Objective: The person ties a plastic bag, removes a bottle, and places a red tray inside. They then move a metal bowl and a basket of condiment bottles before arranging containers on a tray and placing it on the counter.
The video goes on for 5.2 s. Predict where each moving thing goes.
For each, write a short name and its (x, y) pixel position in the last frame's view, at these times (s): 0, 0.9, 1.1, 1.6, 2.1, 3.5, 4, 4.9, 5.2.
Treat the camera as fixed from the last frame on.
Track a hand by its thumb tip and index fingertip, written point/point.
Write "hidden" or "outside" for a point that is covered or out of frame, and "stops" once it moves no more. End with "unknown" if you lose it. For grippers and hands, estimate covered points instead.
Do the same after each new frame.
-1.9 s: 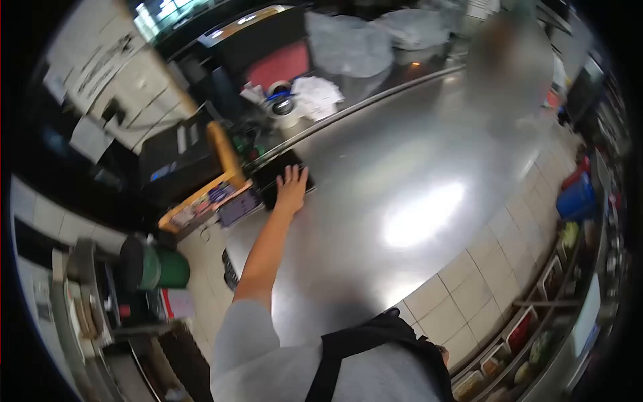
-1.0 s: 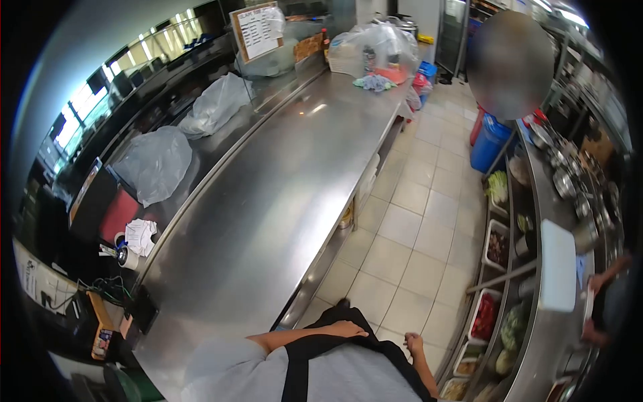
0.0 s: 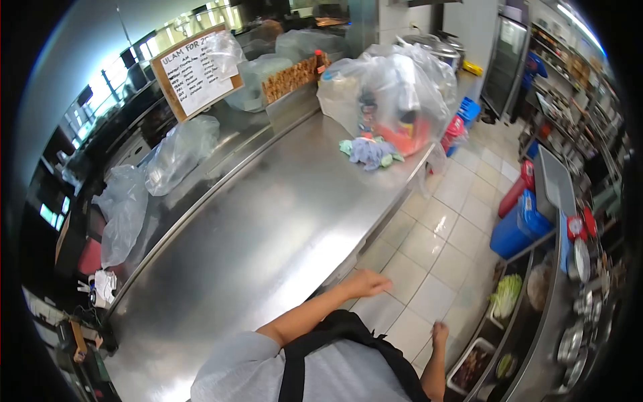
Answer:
metal rack with wooden clothespins: (294, 90) (294, 88) (290, 90) (281, 96) (264, 107) (241, 122) (235, 127) stops
brown glass bottle with red cap: (320, 64) (320, 64) (320, 64) (320, 64) (320, 64) (308, 90) (302, 90) (295, 90) (295, 90)
left hand: (379, 293)/(381, 289) (274, 109)/(264, 109) (270, 109)/(265, 111) (257, 118)/(252, 120) (237, 133)/(230, 135) (212, 152)/(205, 155) (203, 157)/(197, 159) (214, 154)/(202, 159) (206, 171)/(195, 189)
right hand: (437, 321)/(433, 327) (373, 174)/(371, 172) (373, 177)/(371, 175) (374, 177)/(371, 174) (375, 177)/(372, 174) (300, 80)/(307, 75) (295, 82)/(302, 76) (241, 133)/(238, 128) (253, 137)/(250, 131)

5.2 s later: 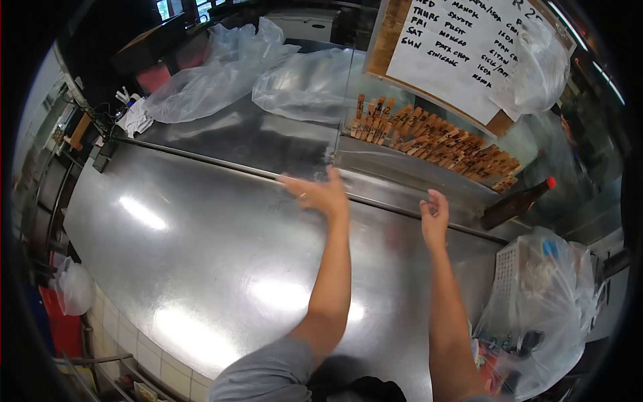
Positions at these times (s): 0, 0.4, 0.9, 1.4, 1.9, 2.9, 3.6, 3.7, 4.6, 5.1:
bunch of blue and green rags: (484, 360) (484, 360) (484, 360) (484, 360) (484, 360) (473, 375) (288, 352) (271, 339) (260, 337) (260, 337)
large clear plastic bag: (537, 314) (537, 314) (537, 314) (537, 314) (537, 314) (537, 314) (537, 314) (537, 314) (523, 335) (525, 336)
left hand: (325, 170)/(282, 179) (376, 194)/(352, 172) (351, 148)/(335, 136) (350, 143)/(340, 142) (350, 168)/(325, 155) (463, 386)/(477, 363) (276, 354)/(262, 331) (266, 343)/(251, 314) (569, 314)/(570, 309) (569, 319)/(574, 314)
right hand: (423, 203)/(429, 191) (427, 266)/(432, 257) (443, 297)/(447, 291) (442, 298)/(445, 292) (442, 300)/(446, 294) outside outside outside (573, 322)/(574, 316) (568, 320)/(572, 310)

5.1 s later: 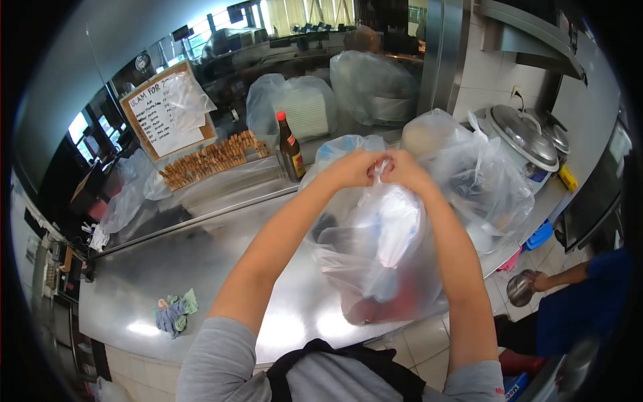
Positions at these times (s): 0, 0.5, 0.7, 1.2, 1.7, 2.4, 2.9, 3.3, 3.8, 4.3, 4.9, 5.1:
left hand: (373, 180)/(371, 171) (362, 143)/(352, 136) (358, 139)/(351, 136) (337, 163)/(339, 142) (317, 208)/(321, 202) (314, 258)/(314, 253) (364, 180)/(364, 177) (387, 175)/(381, 175) (381, 169)/(383, 164) (388, 148)/(386, 143) (383, 170)/(376, 171) (381, 157)/(376, 156)
right hand: (381, 182)/(379, 170) (391, 164)/(391, 160) (412, 160)/(407, 152) (432, 171)/(433, 170) (409, 190)/(407, 189) (434, 170)/(431, 165) (393, 190)/(393, 190) (394, 178)/(395, 180) (401, 160)/(400, 151) (395, 156)/(396, 148) (389, 164)/(387, 161) (391, 160)/(389, 151)

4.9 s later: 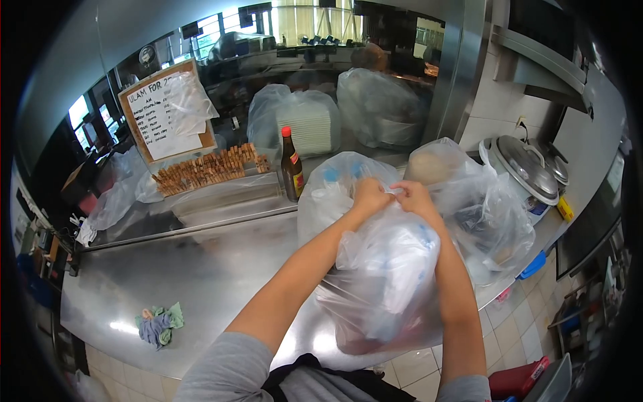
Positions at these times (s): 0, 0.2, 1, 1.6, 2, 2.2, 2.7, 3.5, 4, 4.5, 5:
large clear plastic bag: (374, 259) (375, 258) (378, 259) (375, 259) (376, 260) (375, 260) (377, 258) (406, 249) (401, 285) (387, 291) (382, 286)
left hand: (391, 201)/(383, 201) (391, 188)/(385, 187) (395, 180)/(389, 168) (393, 175)/(386, 171) (392, 183)/(388, 176) (389, 179)/(386, 177) (385, 174)/(384, 171) (318, 137)/(310, 123) (373, 222)/(364, 219) (338, 334)/(339, 301) (310, 352)/(316, 335)
right hand: (398, 195)/(395, 192) (401, 192)/(399, 183) (408, 185)/(409, 177) (408, 186)/(410, 181) (401, 186)/(402, 183) (405, 187)/(407, 183) (443, 162)/(435, 156) (520, 216)/(539, 203) (483, 290)/(486, 288) (404, 346)/(415, 342) (385, 359)/(399, 360)

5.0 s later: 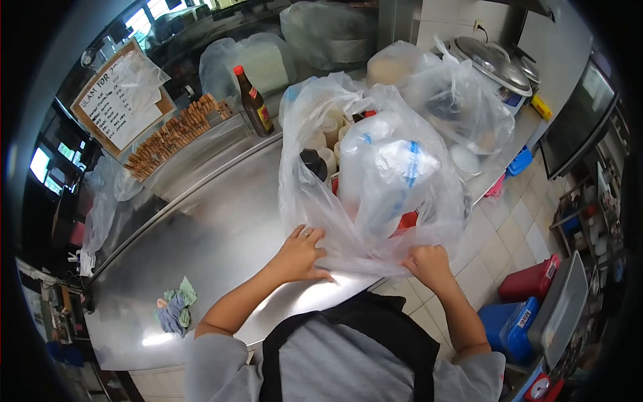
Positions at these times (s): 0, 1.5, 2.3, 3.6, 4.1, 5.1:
large clear plastic bag: (372, 183) (376, 176) (331, 166) (331, 166) (331, 166) (375, 181)
water bottle with black lid: (313, 169) (306, 183) (283, 146) (362, 52) (357, 57) (357, 62)
left hand: (321, 273)/(321, 252) (324, 209)/(289, 188) (318, 178)/(293, 145) (256, 373)/(250, 370) (262, 371)/(251, 367) (377, 270)/(361, 247)
right hand: (398, 259)/(413, 258) (457, 242)/(458, 240) (358, 147)/(341, 44) (349, 54)/(366, 37) (345, 57)/(364, 43) (405, 261)/(407, 254)

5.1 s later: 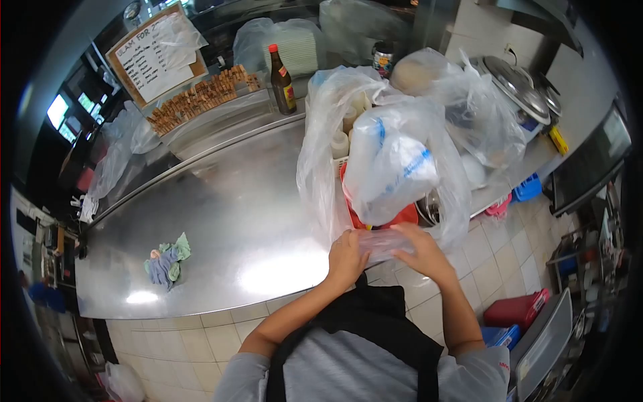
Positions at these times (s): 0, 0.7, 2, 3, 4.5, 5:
large clear plastic bag: (382, 171) (386, 170) (392, 171) (397, 176) stops
red tray loaded with plastic-wrapped packs: (382, 206) (381, 212) (378, 219) (378, 219) (399, 231) (356, 234)
left hand: (369, 253)/(358, 228) (343, 174)/(341, 167) (349, 171)/(351, 171) (350, 171)/(354, 167) (339, 178)/(339, 162) (270, 203)/(267, 193)
right hand: (396, 245)/(400, 239) (391, 239)/(399, 239) (396, 244)/(410, 242) (404, 227)/(410, 227) (433, 211)/(430, 189) (384, 202)/(374, 179)

